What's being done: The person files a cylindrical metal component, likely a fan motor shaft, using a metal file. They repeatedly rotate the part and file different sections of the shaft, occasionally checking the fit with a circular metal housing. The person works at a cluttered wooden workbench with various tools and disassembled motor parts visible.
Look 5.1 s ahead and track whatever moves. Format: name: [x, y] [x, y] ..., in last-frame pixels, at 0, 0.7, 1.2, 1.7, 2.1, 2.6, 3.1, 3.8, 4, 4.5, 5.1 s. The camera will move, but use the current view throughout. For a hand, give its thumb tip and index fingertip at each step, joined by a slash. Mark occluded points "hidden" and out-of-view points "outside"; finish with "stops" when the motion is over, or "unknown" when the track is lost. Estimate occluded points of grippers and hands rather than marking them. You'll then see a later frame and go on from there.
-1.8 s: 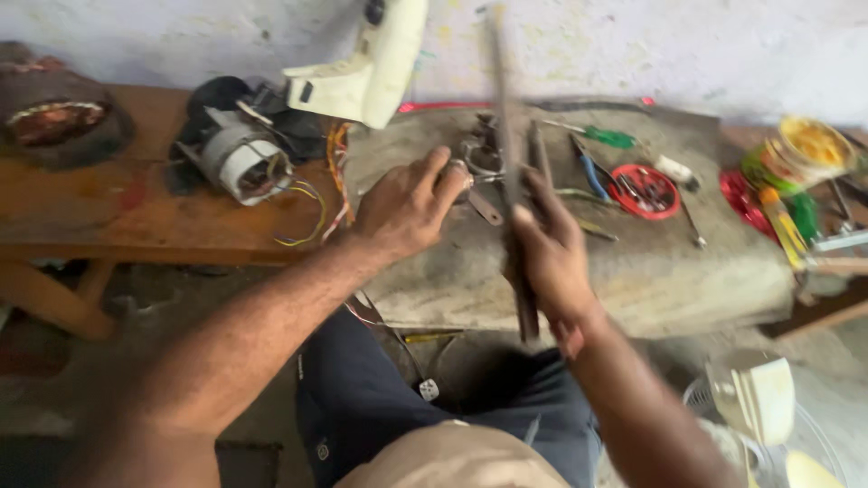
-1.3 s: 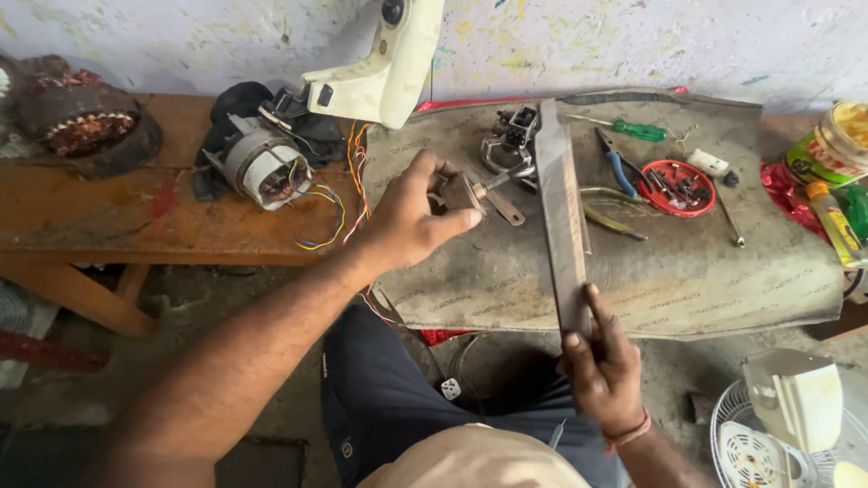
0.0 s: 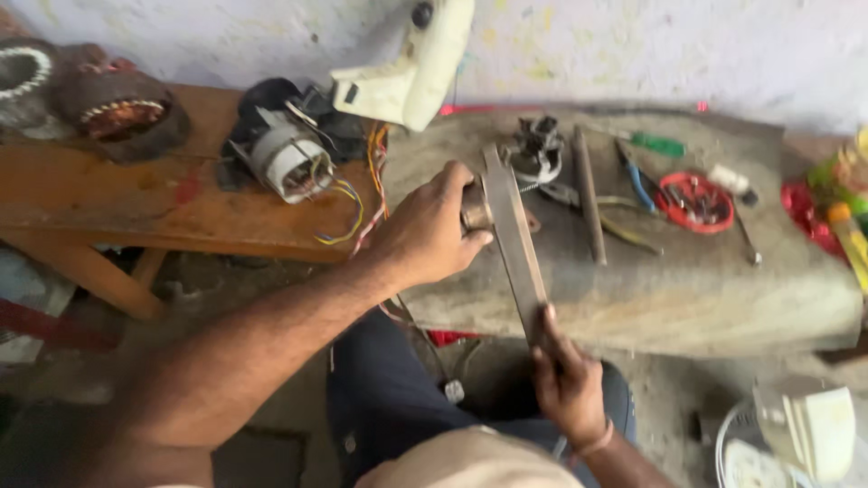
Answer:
long flat metal file: [526, 278] [497, 181] [548, 248] [539, 296] [487, 164] [496, 177] [521, 214] [502, 156] [518, 212] [526, 252] [524, 264]
cylindrical motor rotor with shaft: [472, 207] [469, 192] [450, 189] [464, 213] [467, 215] [475, 208] [485, 201] [483, 212] [485, 203] [486, 196] [478, 198]
left hand: [487, 236]/[467, 185] [473, 204]/[479, 185] [462, 196]/[466, 190] [475, 229]/[476, 209] [483, 250]/[484, 221] [482, 241]/[466, 188] [489, 235]/[474, 188] [489, 244]/[482, 191] [485, 233]/[472, 189] [490, 223]/[479, 185] [480, 230]/[469, 190]
right hand: [533, 327]/[536, 285] [503, 200]/[505, 164] [568, 338]/[584, 293] [565, 368]/[576, 325] [517, 273]/[525, 225] [520, 266]/[525, 222] [541, 308]/[547, 263] [514, 243]/[523, 199] [531, 300]/[539, 255] [540, 325]/[545, 280] [543, 330]/[543, 288]

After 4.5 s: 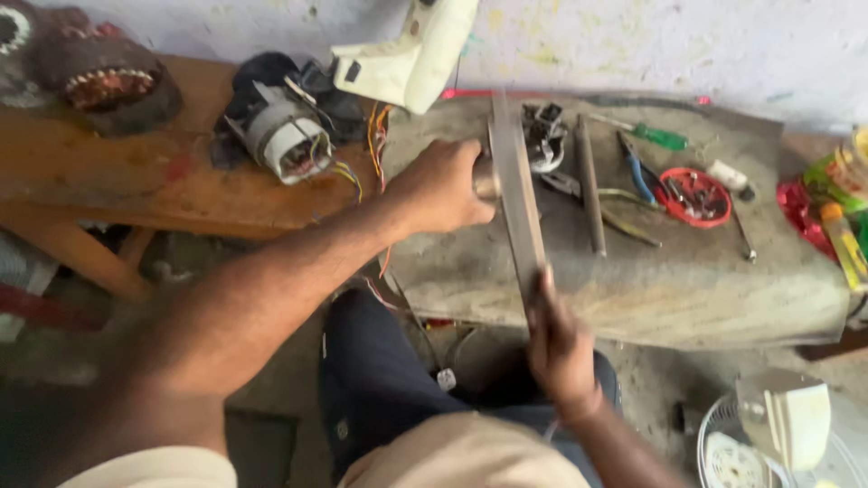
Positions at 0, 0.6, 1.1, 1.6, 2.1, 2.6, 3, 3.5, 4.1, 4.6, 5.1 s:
long flat metal file: [523, 237] [521, 249] [622, 159] [561, 248] [533, 281] [490, 146] [512, 145] [505, 164] [559, 249] [535, 280] [536, 265]
cylindrical motor rotor with shaft: [484, 179] [476, 181] [459, 182] [458, 184] [463, 202] [474, 215] [489, 202] [484, 192] [463, 185] [469, 200] [487, 194]
left hand: [488, 207]/[477, 167] [478, 213]/[467, 172] [463, 211]/[448, 148] [467, 217]/[460, 177] [470, 205]/[472, 207] [477, 253]/[468, 219] [488, 213]/[478, 185] [483, 189]/[483, 177] [477, 213]/[478, 195] [482, 209]/[474, 213] [495, 220]/[482, 172]
right hand: [535, 310]/[542, 265] [537, 315]/[539, 273] [600, 249]/[627, 195] [574, 335]/[589, 293] [556, 355]/[567, 318] [512, 237]/[517, 196] [518, 231]/[528, 190] [509, 192]/[514, 158] [577, 336]/[587, 297] [556, 350]/[559, 311] [546, 315]/[542, 277]

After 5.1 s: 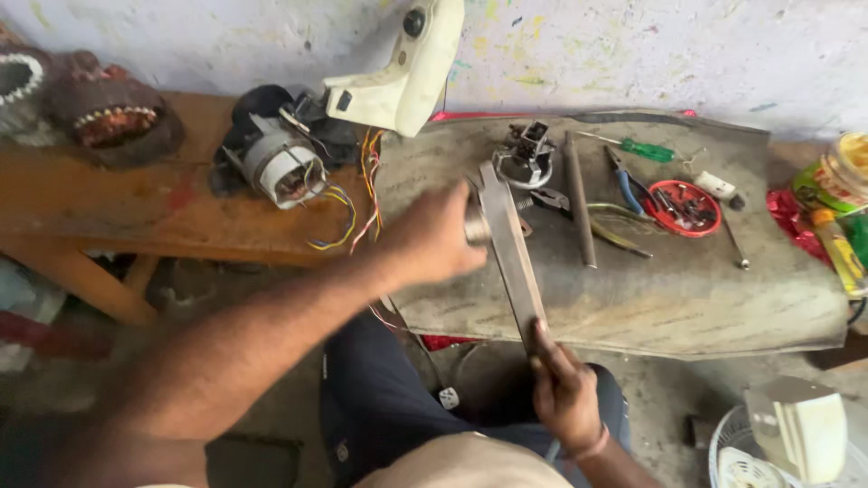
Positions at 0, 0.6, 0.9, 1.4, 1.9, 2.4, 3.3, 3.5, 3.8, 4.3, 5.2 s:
long flat metal file: [523, 287] [500, 243] [527, 207] [542, 297] [467, 169] [457, 172] [563, 228] [570, 235] [550, 246] [523, 292] [477, 188]
cylindrical motor rotor with shaft: [473, 221] [465, 213] [465, 214] [454, 218] [449, 221] [441, 216] [424, 210] [443, 220] [444, 217] [449, 231] [458, 217]
left hand: [482, 246]/[469, 201] [465, 211]/[463, 197] [454, 215]/[457, 194] [469, 247]/[456, 217] [471, 244]/[474, 218] [447, 237]/[435, 191] [449, 231]/[434, 205] [460, 242]/[451, 221] [460, 245]/[455, 214] [458, 244]/[458, 238] [455, 214]/[450, 199]
right hand: [535, 336]/[529, 299] [510, 296]/[506, 263] [538, 244]/[533, 207] [566, 371]/[569, 338] [488, 239]/[486, 202] [484, 243]/[481, 208] [605, 278]/[570, 290] [609, 278]/[568, 279] [561, 308]/[564, 264] [556, 360]/[554, 324] [494, 256]/[495, 219]

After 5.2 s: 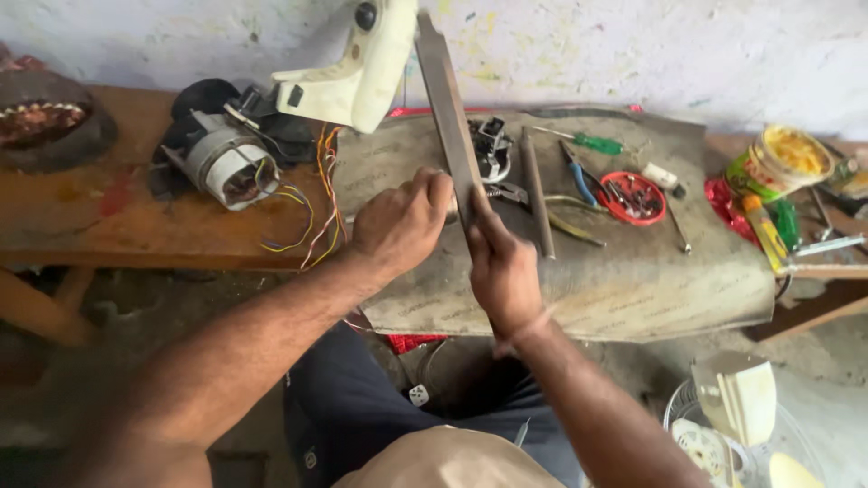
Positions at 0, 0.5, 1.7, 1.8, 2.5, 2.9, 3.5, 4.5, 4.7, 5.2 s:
long flat metal file: [465, 176] [668, 198] [708, 219] stops
cylindrical motor rotor with shaft: [445, 206] [438, 192] [417, 180] [421, 178] [420, 161] [433, 163] [442, 159] [457, 162] [448, 169] [465, 164]
round metal motor end housing: [490, 150] [490, 150] [490, 150] [490, 150] [475, 132] [470, 141] [465, 142] [476, 145] [460, 151] [448, 148]
left hand: [442, 203]/[436, 187] [464, 212]/[433, 169] [432, 179]/[427, 172] [426, 181]/[430, 175] [433, 184]/[422, 148] [446, 183]/[429, 153] [445, 181]/[432, 137] [446, 135]/[433, 105] [437, 138]/[431, 110] [453, 141]/[425, 126]
right hand: [481, 246]/[484, 208] [656, 264]/[668, 226] [630, 188]/[655, 166] [505, 158]/[546, 100] [504, 125]/[472, 119] [497, 128]/[468, 123] [493, 131]/[462, 130] [497, 127]/[466, 124] [476, 122]/[444, 134] [457, 183]/[470, 170]

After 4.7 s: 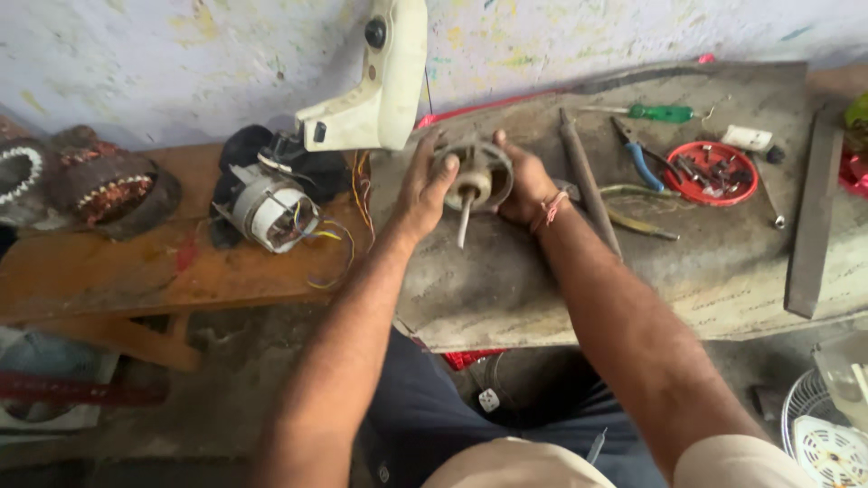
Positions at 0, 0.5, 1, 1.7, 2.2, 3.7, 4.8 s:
cylindrical motor rotor with shaft: [472, 186] [488, 179] [479, 174] stops
left hand: [451, 160]/[446, 128] [474, 155]/[445, 143] [469, 165]/[443, 133] [463, 165]/[451, 157] stops
right hand: [498, 130]/[465, 148] [480, 202]/[496, 184] [490, 191]/[486, 162] [482, 176]/[498, 166] [480, 196]/[494, 176] [545, 188]/[564, 199] [554, 182]/[542, 213]

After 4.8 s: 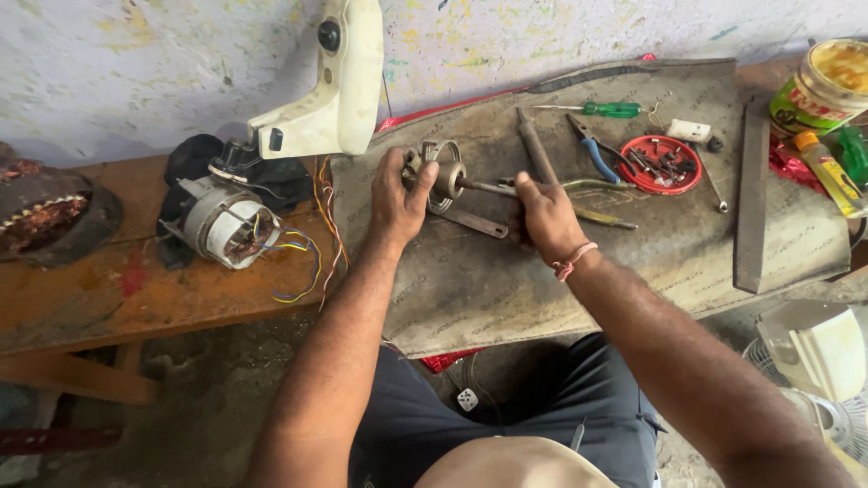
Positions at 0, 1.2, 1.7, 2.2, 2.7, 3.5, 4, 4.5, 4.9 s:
left hand: [434, 165]/[416, 158] [436, 166]/[405, 137] [434, 166]/[404, 139] [435, 166]/[407, 141] [434, 167]/[407, 143] [433, 165]/[413, 149] [435, 166]/[415, 153] stops
right hand: [522, 176]/[513, 207] [510, 201]/[514, 187] [513, 168]/[517, 176] [507, 188]/[508, 187] [507, 195]/[519, 194] [517, 175]/[519, 205] [519, 177]/[519, 198] [518, 194]/[528, 194] [519, 178]/[526, 204]

